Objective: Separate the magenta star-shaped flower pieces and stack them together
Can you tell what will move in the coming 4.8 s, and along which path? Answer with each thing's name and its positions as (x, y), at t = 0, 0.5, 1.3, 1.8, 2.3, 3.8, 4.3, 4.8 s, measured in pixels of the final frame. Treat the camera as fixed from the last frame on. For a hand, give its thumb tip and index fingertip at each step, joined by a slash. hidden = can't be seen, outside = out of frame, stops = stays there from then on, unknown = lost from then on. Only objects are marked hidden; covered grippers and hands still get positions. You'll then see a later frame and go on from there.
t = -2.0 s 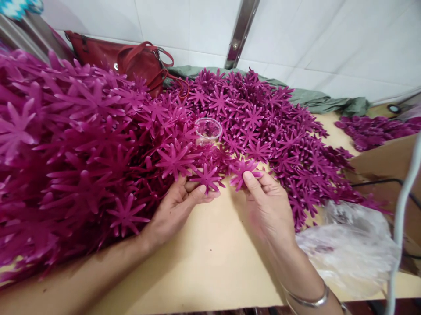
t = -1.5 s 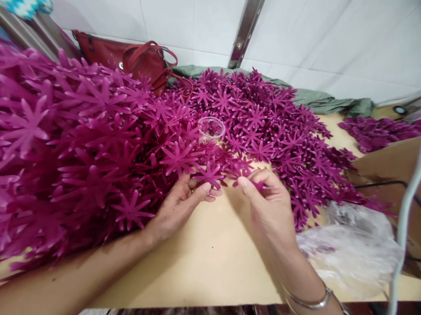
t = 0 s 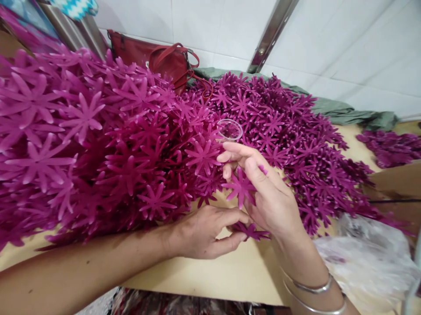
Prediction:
small stack of magenta flower pieces: (250, 232) (230, 197) (238, 209) (227, 182) (238, 195) (243, 203) (236, 199) (233, 191)
magenta star-shaped flower piece: (241, 186) (250, 185) hidden hidden hidden hidden hidden hidden
left hand: (244, 236)/(251, 234) (231, 205)/(233, 199) (240, 216)/(239, 206) (231, 190)/(229, 181) (237, 202)/(237, 203) (241, 205)/(233, 199) (233, 199)/(232, 194) (229, 191)/(229, 190)
right hand: (249, 158)/(227, 146) (259, 157)/(226, 146) (287, 147)/(256, 132) (258, 181)/(257, 166) (244, 202)/(246, 199) (264, 207)/(257, 195) (244, 208)/(247, 191) (266, 186)/(258, 183)

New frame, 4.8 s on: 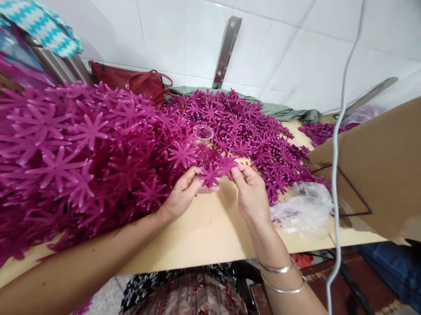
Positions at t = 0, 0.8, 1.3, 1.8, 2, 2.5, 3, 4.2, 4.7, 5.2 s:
small stack of magenta flower pieces: (210, 176) (207, 177) (209, 176) (207, 179) (206, 178) (206, 180) hidden (222, 177) (218, 171) (218, 174)
magenta star-shaped flower piece: (228, 165) (238, 157) (239, 160) (195, 130) (195, 131) (192, 126) hidden hidden hidden hidden
left hand: (207, 176)/(207, 177) (195, 180)/(198, 175) (206, 180)/(207, 176) (212, 181)/(214, 177) (211, 182)/(213, 178) (210, 183)/(213, 177) (209, 179)/(209, 174) (221, 179)/(223, 180) (218, 172)/(213, 176) (224, 174)/(222, 180)
right hand: (231, 168)/(227, 168) (237, 154)/(237, 158) (233, 153)/(237, 165) (189, 130)/(189, 122) (185, 134)/(183, 128) (180, 127)/(175, 123) (170, 130)/(164, 109) (229, 178)/(226, 178) (253, 170)/(250, 170) (216, 171)/(211, 153)

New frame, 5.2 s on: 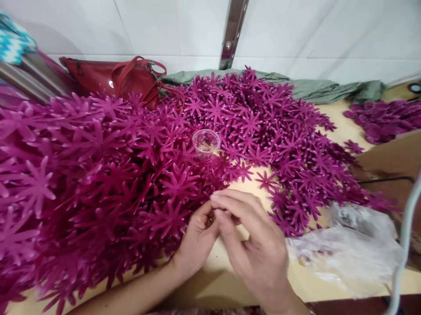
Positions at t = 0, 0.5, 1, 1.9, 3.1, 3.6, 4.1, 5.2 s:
magenta star-shaped flower piece: hidden hidden hidden hidden (245, 198) (261, 197) hidden hidden
left hand: (232, 212)/(231, 211) (226, 212)/(227, 211) (231, 212)/(232, 210) (224, 203)/(224, 205) (221, 204)/(219, 207) (216, 200)/(215, 198) (218, 203)/(217, 199) unknown
right hand: (220, 215)/(211, 197) (230, 214)/(232, 210) (239, 209)/(235, 211) (229, 218)/(221, 195) (250, 196)/(248, 201) (264, 192)/(261, 188) (228, 202)/(225, 182) (230, 208)/(226, 186)

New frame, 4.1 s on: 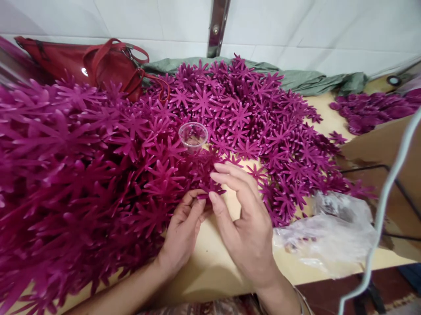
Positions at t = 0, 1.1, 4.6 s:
small stack of magenta flower pieces: (207, 198) hidden (215, 210)
right hand: (213, 198)/(208, 178) (214, 205)/(208, 182) (215, 204)/(212, 191)

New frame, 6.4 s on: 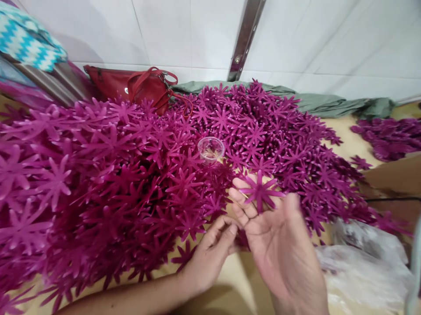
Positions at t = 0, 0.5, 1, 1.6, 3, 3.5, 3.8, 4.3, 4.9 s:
small stack of magenta flower pieces: (241, 238) hidden hidden (241, 215) (237, 221) (237, 219) (241, 213) (234, 217) (239, 218)
magenta star-shaped flower piece: (259, 191) (255, 204) hidden hidden hidden hidden hidden hidden hidden
left hand: (235, 227)/(239, 232) (225, 217)/(232, 210) unknown
right hand: (286, 191)/(256, 183) (249, 201)/(248, 200) (231, 215)/(225, 192) (246, 220)/(247, 219) (245, 213)/(240, 199) (241, 219)/(241, 221) (253, 215)/(254, 222) (290, 200)/(267, 200) (244, 218)/(248, 223)

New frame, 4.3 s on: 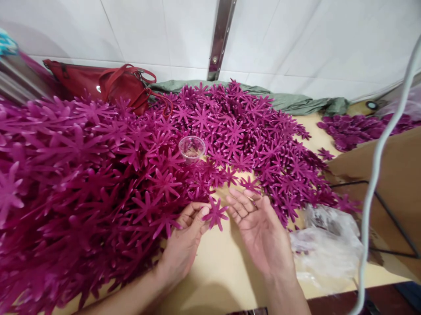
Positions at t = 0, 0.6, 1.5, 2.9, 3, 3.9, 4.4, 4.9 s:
magenta star-shaped flower piece: hidden hidden hidden hidden hidden hidden (203, 192) (210, 199)
left hand: (210, 208)/(208, 209) (216, 218)/(212, 213) (156, 203)/(125, 160) (207, 190)/(205, 188) (207, 190)/(206, 188) (193, 183)/(203, 179) (203, 190)/(200, 176) (213, 194)/(206, 179)
right hand: (265, 192)/(246, 193) (225, 213)/(229, 217) (239, 200)/(235, 199) (221, 177)/(222, 165) (218, 176)/(217, 167) (202, 204)/(200, 194) (222, 179)/(222, 175) (208, 191)/(209, 196)

